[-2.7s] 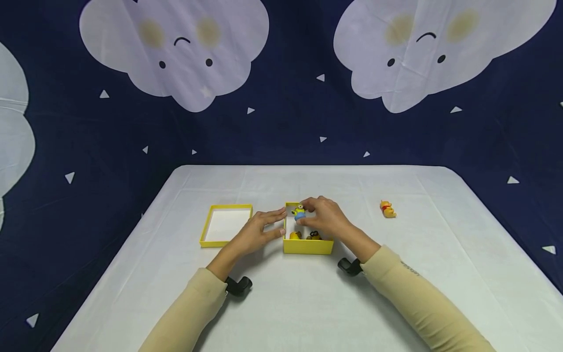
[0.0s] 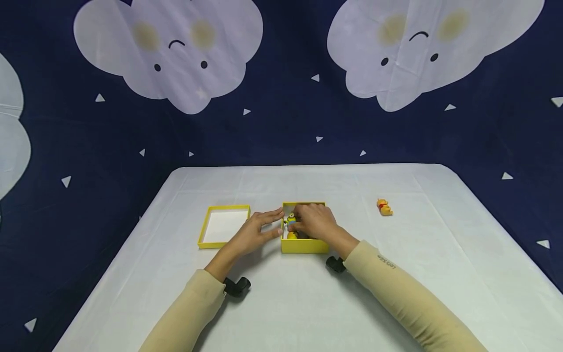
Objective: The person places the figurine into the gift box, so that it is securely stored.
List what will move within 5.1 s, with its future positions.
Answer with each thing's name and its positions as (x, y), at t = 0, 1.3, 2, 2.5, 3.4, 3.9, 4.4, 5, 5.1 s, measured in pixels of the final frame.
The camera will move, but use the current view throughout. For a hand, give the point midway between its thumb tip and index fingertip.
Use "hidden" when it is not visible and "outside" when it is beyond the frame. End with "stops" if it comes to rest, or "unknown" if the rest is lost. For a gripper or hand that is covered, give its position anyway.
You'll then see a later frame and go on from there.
right hand: (292, 223) (299, 209) (323, 201) (343, 197) (380, 193) (386, 196) (389, 203) stops

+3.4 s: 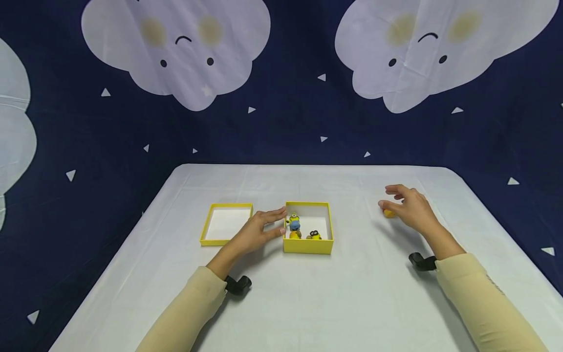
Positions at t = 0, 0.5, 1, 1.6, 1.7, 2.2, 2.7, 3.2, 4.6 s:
Winnie the Pooh figurine: (388, 211) (388, 211) (388, 211) (387, 210) (387, 210) (382, 208) (380, 208) (380, 206) (336, 201)
right hand: (384, 195) (391, 198) (393, 205) (393, 207) (392, 207) (386, 207) (382, 207) (380, 205) (336, 200)

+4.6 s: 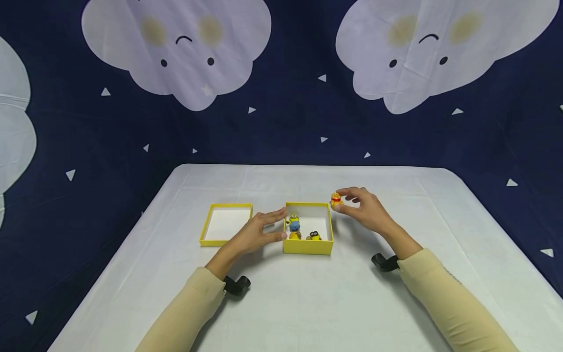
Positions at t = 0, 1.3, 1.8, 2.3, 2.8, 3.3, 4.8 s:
Winnie the Pooh figurine: (336, 201) (315, 214) (314, 220) (313, 222) stops
right hand: (336, 200) (316, 213) (313, 219) (311, 221) (312, 223) (314, 224) (318, 214)

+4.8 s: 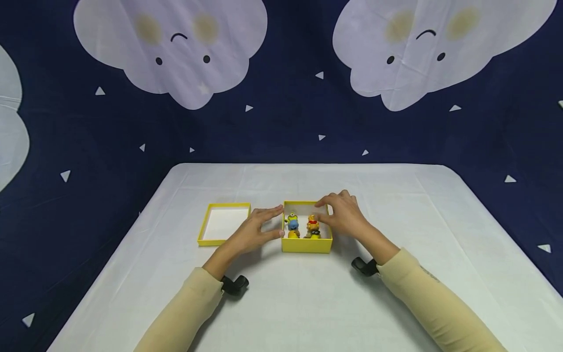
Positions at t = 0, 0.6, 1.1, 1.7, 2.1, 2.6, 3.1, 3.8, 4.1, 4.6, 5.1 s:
yellow gift box lid: (224, 224) (224, 224) (224, 224) (224, 224) (224, 224) (224, 224) (224, 224) (225, 225) (224, 225) (219, 213) (227, 197)
left hand: (284, 220) (263, 215) (233, 211) (207, 217) (201, 221) (198, 223) (200, 228) (202, 231) (200, 232) (193, 223) (201, 207)
right hand: (316, 212) (301, 211) (281, 216) (253, 220) (243, 223) (244, 227) (249, 229) (247, 229) (246, 230) (242, 220) (254, 205)

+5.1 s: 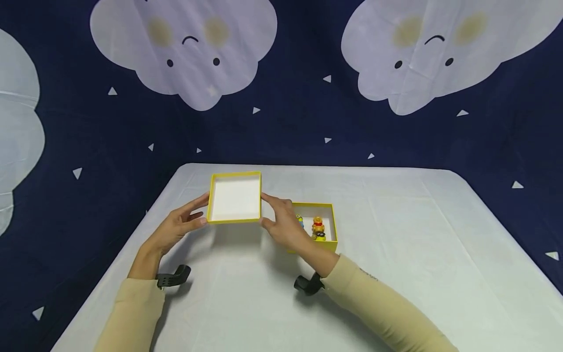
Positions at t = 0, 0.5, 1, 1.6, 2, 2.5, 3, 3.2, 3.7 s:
yellow gift box lid: (235, 198) (260, 186) (283, 183) (302, 182) (309, 189) (310, 202) (311, 210) (312, 213) (312, 217)
left hand: (209, 207) (234, 199) (259, 196) (276, 190) (282, 196) (286, 202) (287, 213) (288, 217) (289, 222)
right hand: (260, 206) (287, 197) (311, 196) (328, 191) (337, 194) (336, 202) (337, 216) (338, 219) (337, 224)

